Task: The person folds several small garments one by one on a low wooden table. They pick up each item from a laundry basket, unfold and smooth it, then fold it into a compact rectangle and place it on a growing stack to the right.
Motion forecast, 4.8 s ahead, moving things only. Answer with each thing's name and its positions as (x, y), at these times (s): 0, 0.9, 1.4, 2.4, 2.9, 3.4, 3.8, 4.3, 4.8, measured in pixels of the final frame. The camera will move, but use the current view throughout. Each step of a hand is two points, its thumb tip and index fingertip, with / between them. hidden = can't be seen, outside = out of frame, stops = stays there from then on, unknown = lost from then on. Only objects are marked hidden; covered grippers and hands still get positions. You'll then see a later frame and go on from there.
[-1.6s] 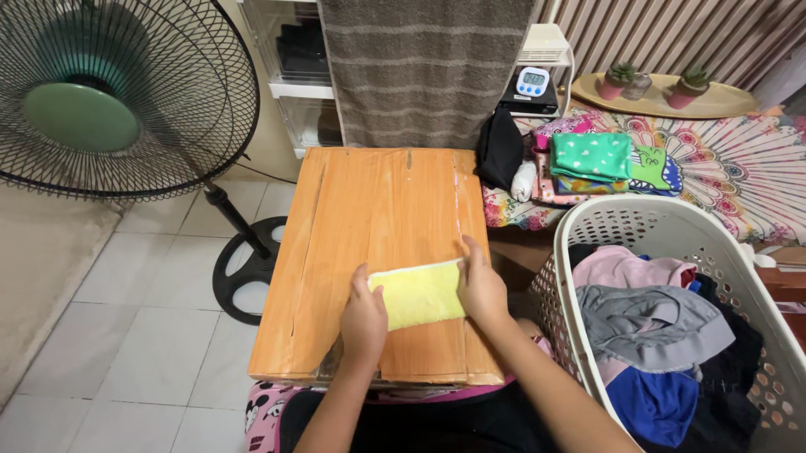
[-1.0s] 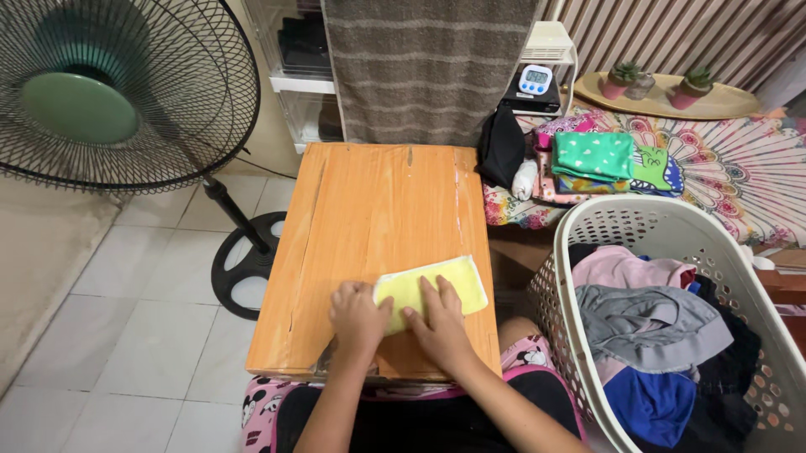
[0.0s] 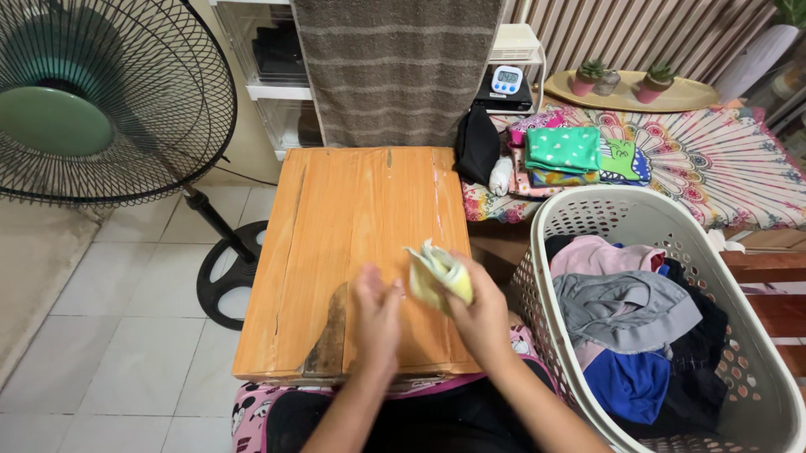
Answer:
small yellow cloth: (440, 276) (426, 242) (437, 176) (439, 153) stops
gray briefs: (623, 310) (623, 310) (623, 310) (623, 310) (623, 310) (623, 302) (598, 288) (505, 245) (463, 283)
left hand: (396, 282)/(376, 262) (431, 253)/(402, 220) (429, 192)/(401, 172) (471, 239)/(473, 227) (574, 360)/(582, 344) outside (601, 355)/(604, 348) (488, 247)/(489, 222) (428, 252)/(406, 214)
right hand: (444, 287)/(448, 259) (438, 269)/(447, 237) (446, 192)/(444, 177) (495, 247)/(487, 239) (666, 332)/(650, 307) (655, 333)/(645, 318) (599, 258)/(593, 253) (517, 197)/(502, 192) (433, 228)/(433, 223)

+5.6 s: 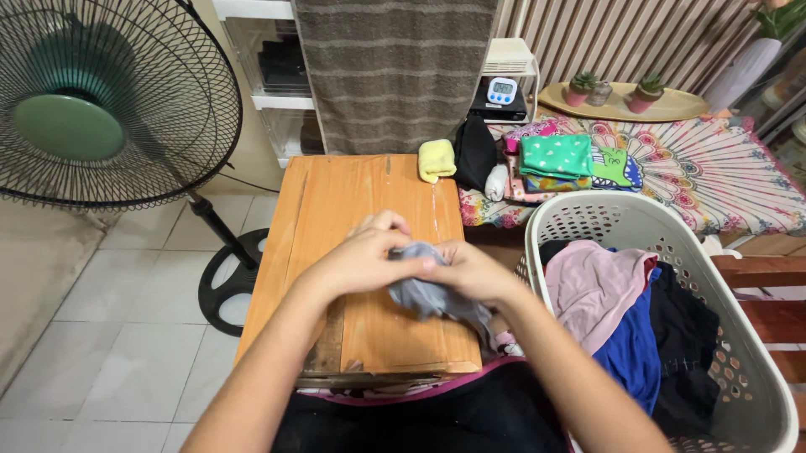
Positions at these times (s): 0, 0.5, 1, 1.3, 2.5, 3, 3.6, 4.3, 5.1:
gray briefs: (426, 287) (388, 308) (398, 287) (396, 242) (385, 253) (394, 258) (383, 279) (379, 274) (389, 274)
left hand: (420, 260)/(412, 255) (265, 235)/(273, 237) (288, 293)/(280, 283) (292, 213)/(286, 211) (304, 319)/(310, 300) (308, 319)/(318, 301) (287, 329)/(285, 327) (316, 334)/(331, 309) (323, 297)/(326, 284)
right hand: (416, 274)/(410, 280) (507, 306)/(497, 309) (524, 265)/(524, 253) (517, 198)/(517, 195) (474, 283)/(471, 275) (487, 315)/(479, 280) (480, 313)/(470, 303) (461, 317)/(445, 295) (467, 277)/(453, 262)

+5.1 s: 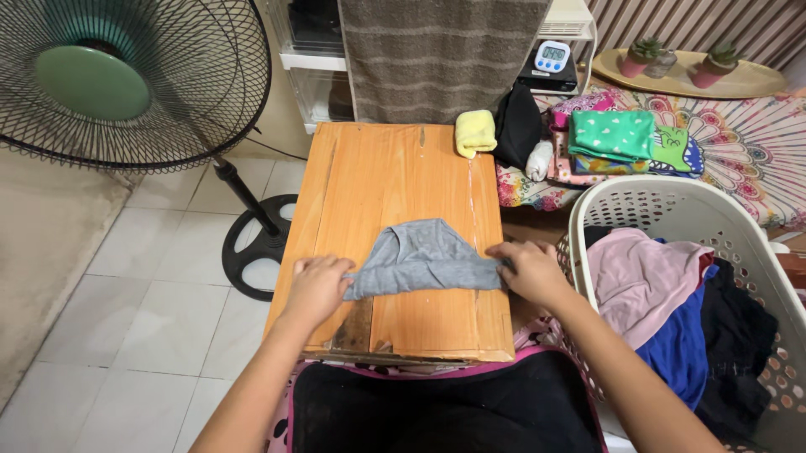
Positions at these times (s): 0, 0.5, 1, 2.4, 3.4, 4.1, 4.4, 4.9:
gray briefs: (422, 262) (419, 256) (414, 249) (406, 249) (450, 259) (442, 274) (444, 283) (447, 283)
left hand: (350, 280)/(354, 266) (386, 288)/(397, 266) (381, 260)/(363, 258) (395, 247)/(393, 257) (444, 263)/(431, 240) (426, 268)/(428, 257) (435, 264)/(425, 249) (453, 266)/(439, 254)
right hand: (503, 268)/(489, 251) (454, 289)/(438, 267) (456, 240)/(452, 232) (432, 270)/(425, 246) (465, 277)/(444, 263) (450, 305)/(448, 272) (465, 261)/(457, 273) (476, 252)/(466, 254)

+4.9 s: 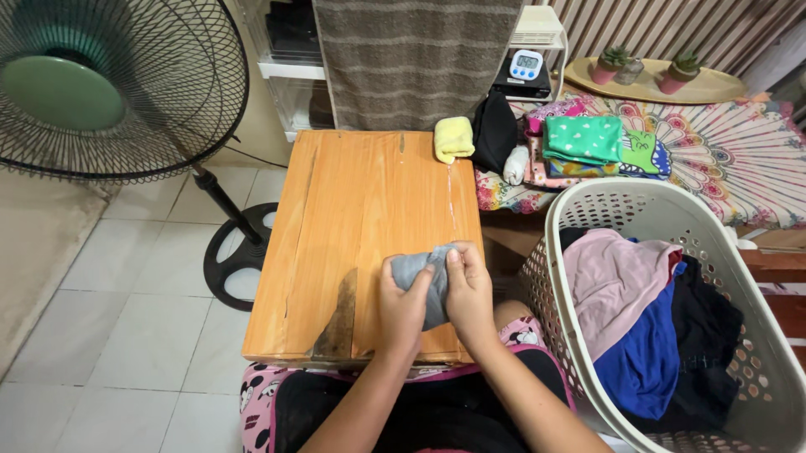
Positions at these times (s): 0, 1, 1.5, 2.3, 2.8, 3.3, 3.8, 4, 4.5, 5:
gray briefs: (424, 282) (445, 300) (433, 304) (444, 275) (440, 284) (439, 280) (437, 279) (450, 285) (454, 280) (444, 291)
left hand: (430, 265)/(417, 255) (434, 272)/(448, 259) (452, 281)/(437, 240) (430, 269)/(423, 240) (433, 264)/(430, 253) (422, 278)/(427, 258) (415, 258)/(426, 251) (453, 289)/(454, 267) (440, 278)/(436, 259) (413, 254)/(422, 258)
right hand: (452, 251)/(443, 254) (447, 279)/(445, 266) (468, 313)/(453, 259) (449, 296)/(457, 274) (461, 273)/(444, 268) (456, 252)/(461, 249) (457, 276)/(466, 256) (456, 271)/(446, 264) (481, 265)/(472, 254) (488, 294)/(479, 268)

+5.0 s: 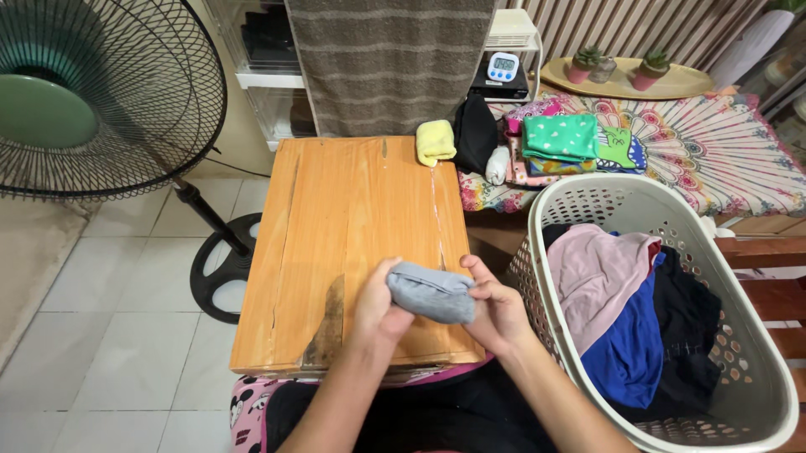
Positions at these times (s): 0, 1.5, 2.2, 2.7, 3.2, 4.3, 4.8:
gray briefs: (431, 293) (449, 286) (461, 280) (460, 296) (471, 305) (501, 112) (501, 125)
left hand: (399, 257)/(408, 261) (433, 303)/(421, 272) (420, 278)/(433, 267) (425, 271)/(436, 272) (461, 313)/(454, 317) (430, 187)/(432, 185) (480, 221)/(483, 218)
right hand: (473, 294)/(463, 268) (480, 261)/(472, 264) (501, 261)/(483, 254) (489, 277)/(486, 295) (493, 269)/(492, 276) (505, 139)/(504, 124) (513, 222)/(502, 203)

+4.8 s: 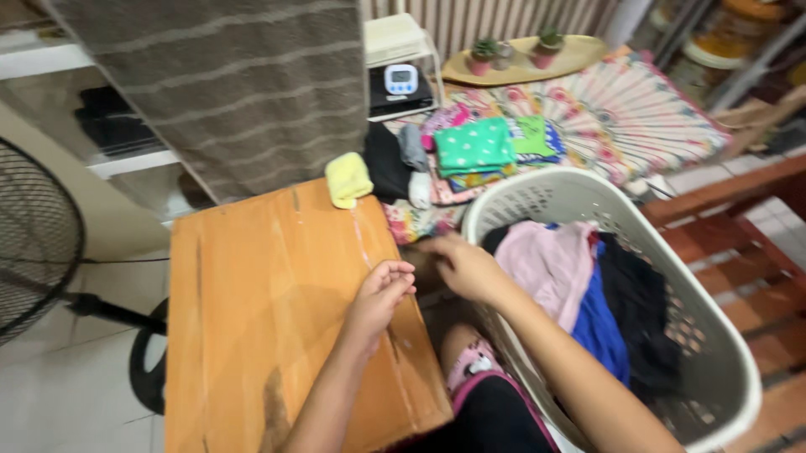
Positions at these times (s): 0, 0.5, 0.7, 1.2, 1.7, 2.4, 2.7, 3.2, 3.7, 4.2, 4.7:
red camisole with pink lining: (549, 271) (549, 271) (542, 279) (529, 304) (375, 335) (343, 344) (344, 345) (354, 342) (358, 370) (360, 327) (344, 333)
left hand: (408, 277)/(412, 270) (505, 352)/(508, 345) (576, 434)/(576, 421) (553, 383)/(514, 314) (297, 338)/(298, 337) (338, 339)/(340, 335) (347, 320)/(354, 327) (235, 374)/(242, 366) (340, 396)/(333, 344) (218, 356)/(212, 337) (239, 363)/(270, 338)
right hand: (446, 263)/(428, 245) (565, 356)/(544, 340) (561, 334)/(554, 331) (535, 258)/(533, 253) (405, 251)/(402, 245) (364, 308)/(375, 310) (353, 316)/(349, 322) (449, 261)/(443, 264) (351, 340)/(332, 349) (463, 315)/(450, 300) (395, 316)/(360, 323)

